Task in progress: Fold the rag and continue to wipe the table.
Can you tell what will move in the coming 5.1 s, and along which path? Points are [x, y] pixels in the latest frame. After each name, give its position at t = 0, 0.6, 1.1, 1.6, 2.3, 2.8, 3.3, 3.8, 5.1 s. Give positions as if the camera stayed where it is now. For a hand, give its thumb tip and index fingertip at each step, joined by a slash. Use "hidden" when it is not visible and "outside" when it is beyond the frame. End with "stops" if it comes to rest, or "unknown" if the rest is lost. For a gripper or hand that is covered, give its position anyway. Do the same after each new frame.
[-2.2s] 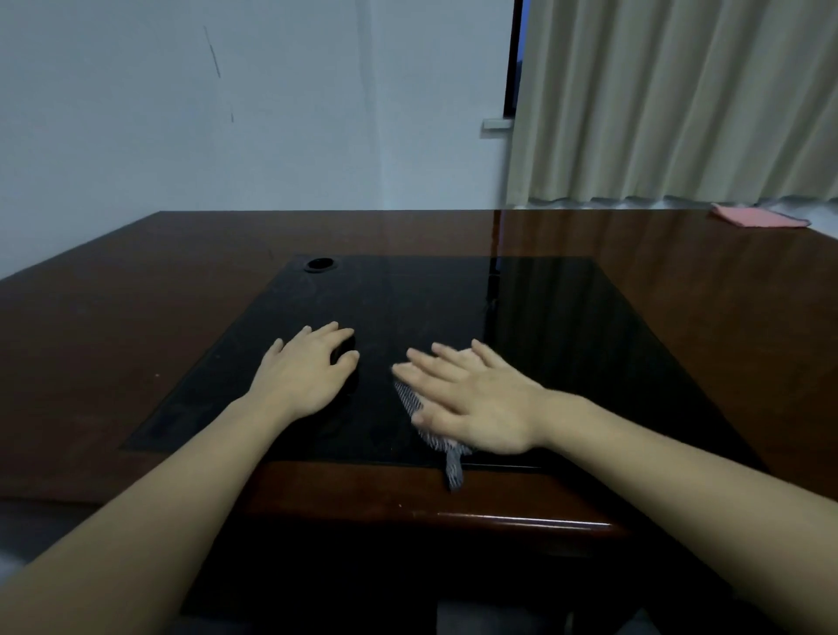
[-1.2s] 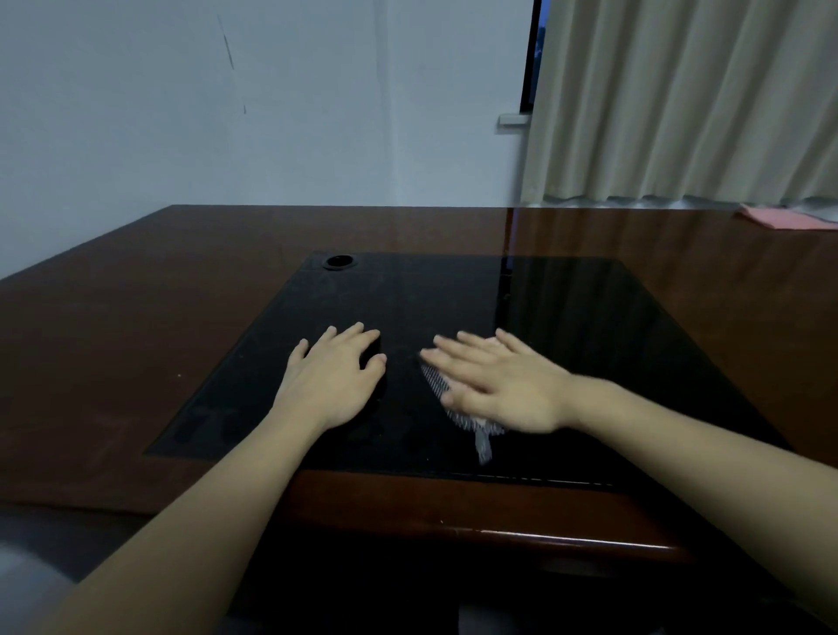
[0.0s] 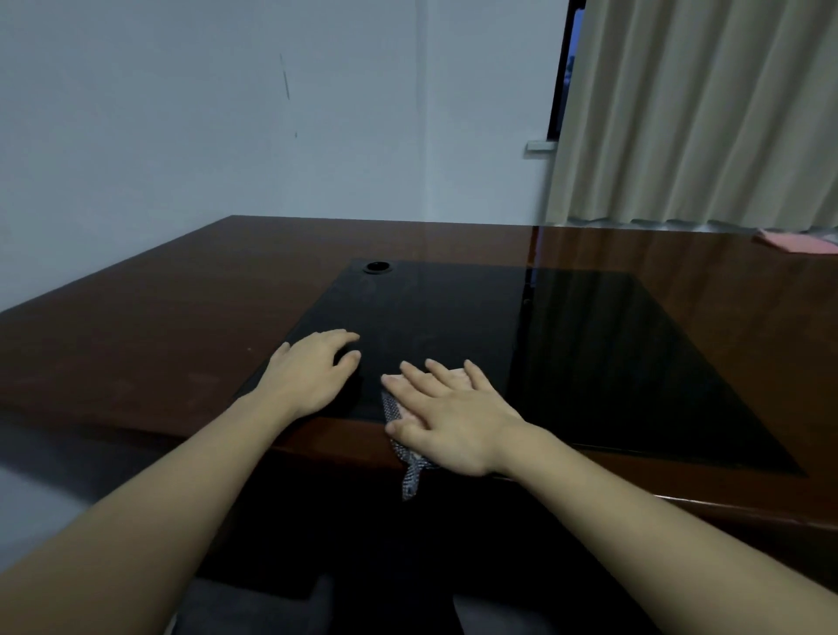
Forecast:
pale pink rag with checkered trim: [435, 412] [434, 407] [438, 341] [436, 366] [360, 350] [322, 361] [343, 363] [340, 356] [254, 363]
left hand: [356, 350]/[357, 332] [335, 327]/[339, 311] [314, 339]/[319, 320] [379, 345]/[384, 321] [400, 340]/[398, 314] [360, 357]/[366, 323] [385, 357]/[385, 323] [381, 347]/[377, 319] [303, 352]/[303, 325]
right hand: [389, 423]/[383, 373] [383, 414]/[374, 365] [399, 339]/[401, 311] [442, 346]/[443, 314] [452, 344]/[451, 323] [404, 340]/[411, 314] [407, 337]/[411, 313] stops

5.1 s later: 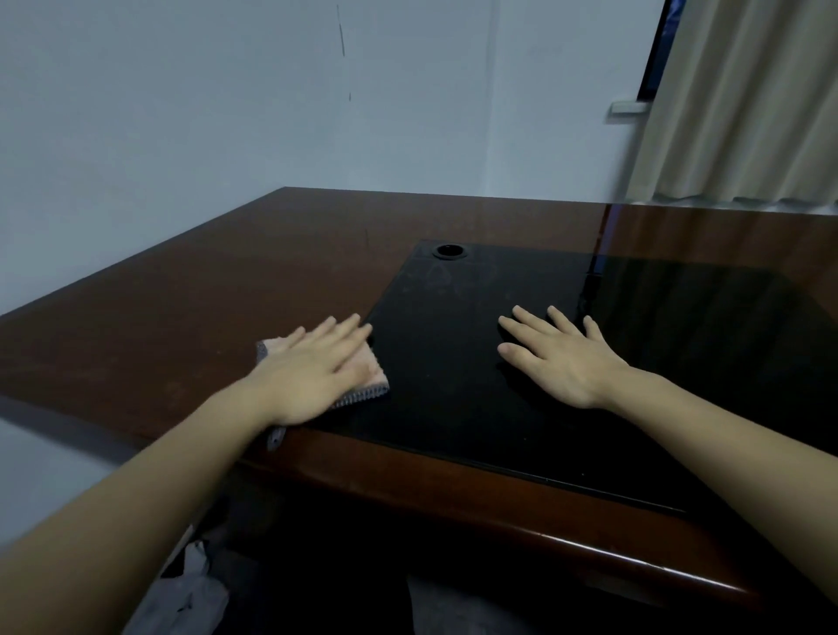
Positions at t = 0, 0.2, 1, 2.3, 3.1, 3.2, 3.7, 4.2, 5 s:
pale pink rag with checkered trim: [321, 371] [348, 348] [350, 309] [307, 384] [256, 383] [211, 365] [245, 392] [232, 332] [231, 316]
left hand: [379, 361]/[373, 323] [397, 334]/[388, 304] [392, 299]/[385, 275] [353, 384]/[364, 337] [313, 372]/[318, 334] [269, 343]/[267, 316] [296, 389]/[304, 340] [278, 311]/[267, 290] [277, 296]/[267, 277]
right hand: [502, 343]/[501, 314] [501, 346]/[501, 314] [428, 318]/[426, 299] [430, 319]/[427, 299] [430, 320]/[427, 299] [429, 319]/[426, 299] [322, 316]/[319, 289] [315, 317]/[312, 300] [315, 317]/[312, 302]

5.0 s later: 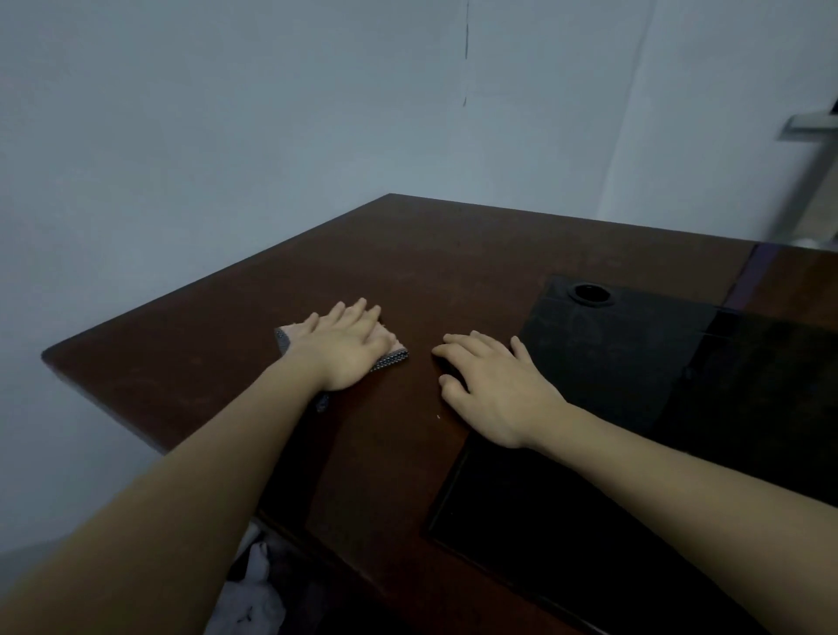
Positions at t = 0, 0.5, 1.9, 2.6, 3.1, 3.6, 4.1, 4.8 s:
pale pink rag with checkered trim: [339, 347] [313, 381] [306, 431] [319, 441] [252, 399] [157, 363] [158, 389] [128, 373]
left hand: [391, 331]/[379, 304] [364, 375]/[372, 338] [361, 428]/[371, 372] [374, 443]/[385, 380] [302, 385]/[309, 341] [214, 344]/[216, 318] [195, 386]/[237, 341] [167, 377]/[214, 341]
right hand: [438, 371]/[431, 345] [436, 370]/[427, 343] [436, 372]/[429, 345] [426, 374]/[418, 344] [352, 363]/[343, 335] [324, 355]/[312, 337] stops

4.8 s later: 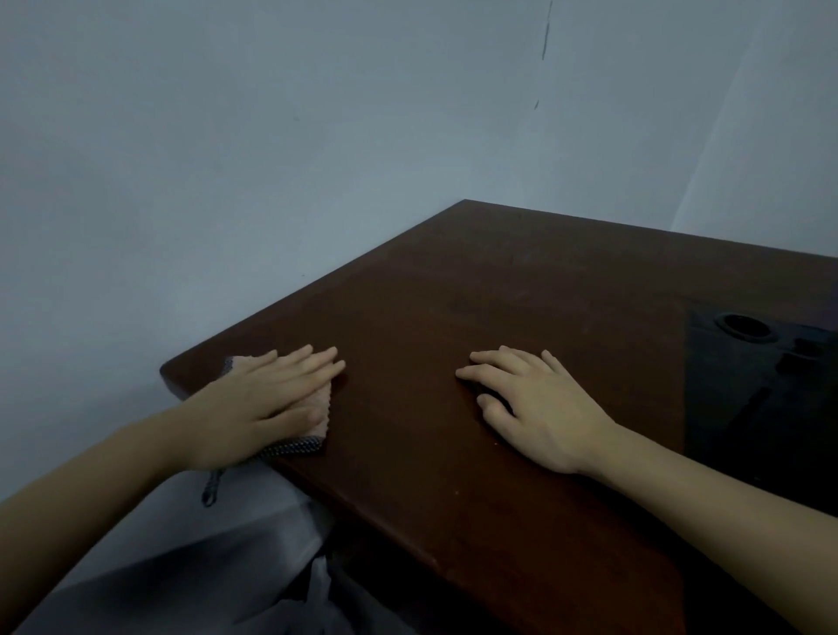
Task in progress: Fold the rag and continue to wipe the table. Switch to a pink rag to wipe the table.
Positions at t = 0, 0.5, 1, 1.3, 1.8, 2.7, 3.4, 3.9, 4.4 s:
pale pink rag with checkered trim: [272, 402] [298, 341] [349, 367] [408, 359] [486, 362] [830, 435] outside outside outside
left hand: [319, 410]/[348, 365] [342, 336]/[352, 310] [397, 363]/[402, 328] [458, 356]/[456, 319] [534, 363]/[532, 326] outside outside outside outside
right hand: [476, 390]/[451, 363] [476, 390]/[451, 363] [497, 381]/[477, 352] [606, 355]/[591, 330] [642, 359]/[622, 335] outside outside outside outside

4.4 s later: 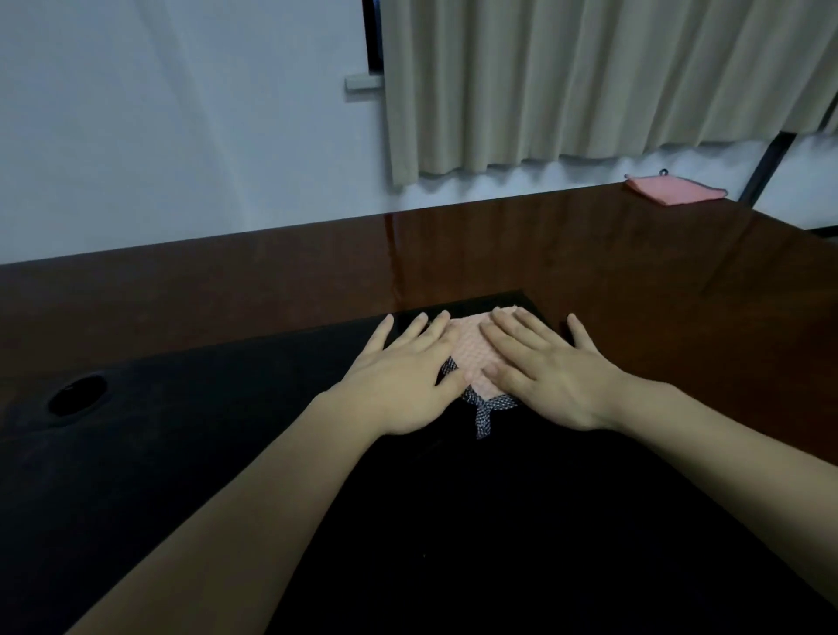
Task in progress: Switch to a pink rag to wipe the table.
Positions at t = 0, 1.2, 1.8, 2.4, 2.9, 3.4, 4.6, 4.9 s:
pale pink rag with checkered trim: [492, 354] [719, 242] [721, 232] stops
bright pink rag with dark trim: [674, 190] [674, 190] [674, 190] [665, 199] [622, 208] [607, 204] [590, 217] [580, 212]
left hand: [466, 365]/[458, 317] [710, 234]/[686, 212] [653, 213]/[634, 195] [583, 211]/[575, 196] [548, 201]/[538, 190] [530, 211]/[521, 196] stops
right hand: [489, 362]/[481, 316] [737, 221]/[711, 207] [722, 191]/[698, 201] [640, 188]/[633, 176] [596, 197]/[587, 185] [578, 192]/[573, 180] [560, 206]/[551, 191] [549, 200]/[543, 187]

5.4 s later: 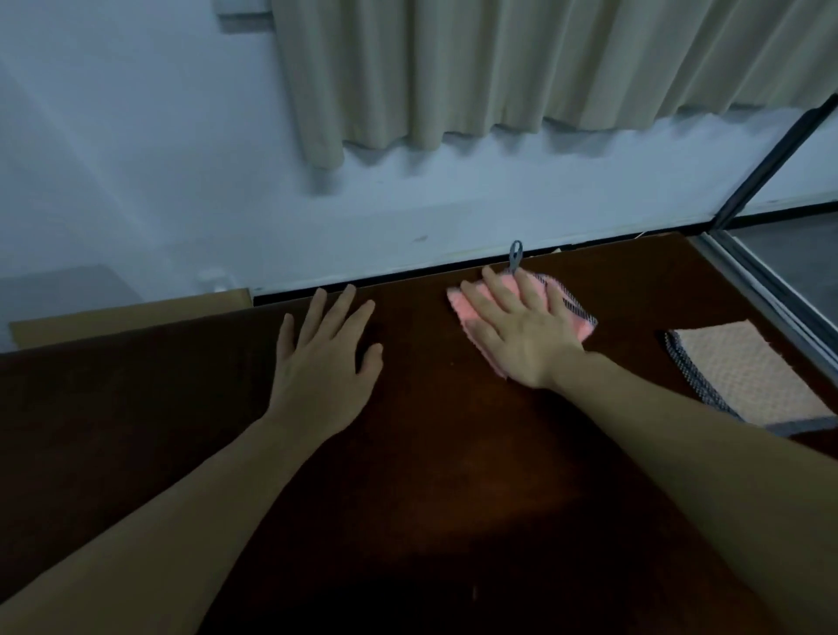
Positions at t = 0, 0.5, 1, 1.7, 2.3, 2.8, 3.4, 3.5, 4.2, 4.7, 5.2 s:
bright pink rag with dark trim: [519, 318] [489, 391] [471, 329] [439, 332] [434, 305] [430, 387] [431, 385] [409, 382] [331, 338] [290, 425] [298, 413]
left hand: [377, 340]/[367, 293] [335, 356]/[326, 310] [336, 358]/[327, 311] [338, 357]/[328, 311] [337, 356]/[329, 311] [336, 354]/[331, 309] [472, 380]/[477, 327] [451, 366]/[445, 314] [378, 317]/[357, 274] [351, 447]/[367, 378] [352, 405]/[343, 345]
right hand: [472, 314]/[465, 276] [446, 401]/[428, 347] [423, 324]/[422, 284] [389, 333]/[392, 289] [384, 305]/[386, 268] [398, 379]/[403, 326] [522, 359]/[522, 319] [508, 362]/[507, 320] [428, 355]/[422, 319] [414, 363]/[420, 318] [414, 362]/[419, 318]

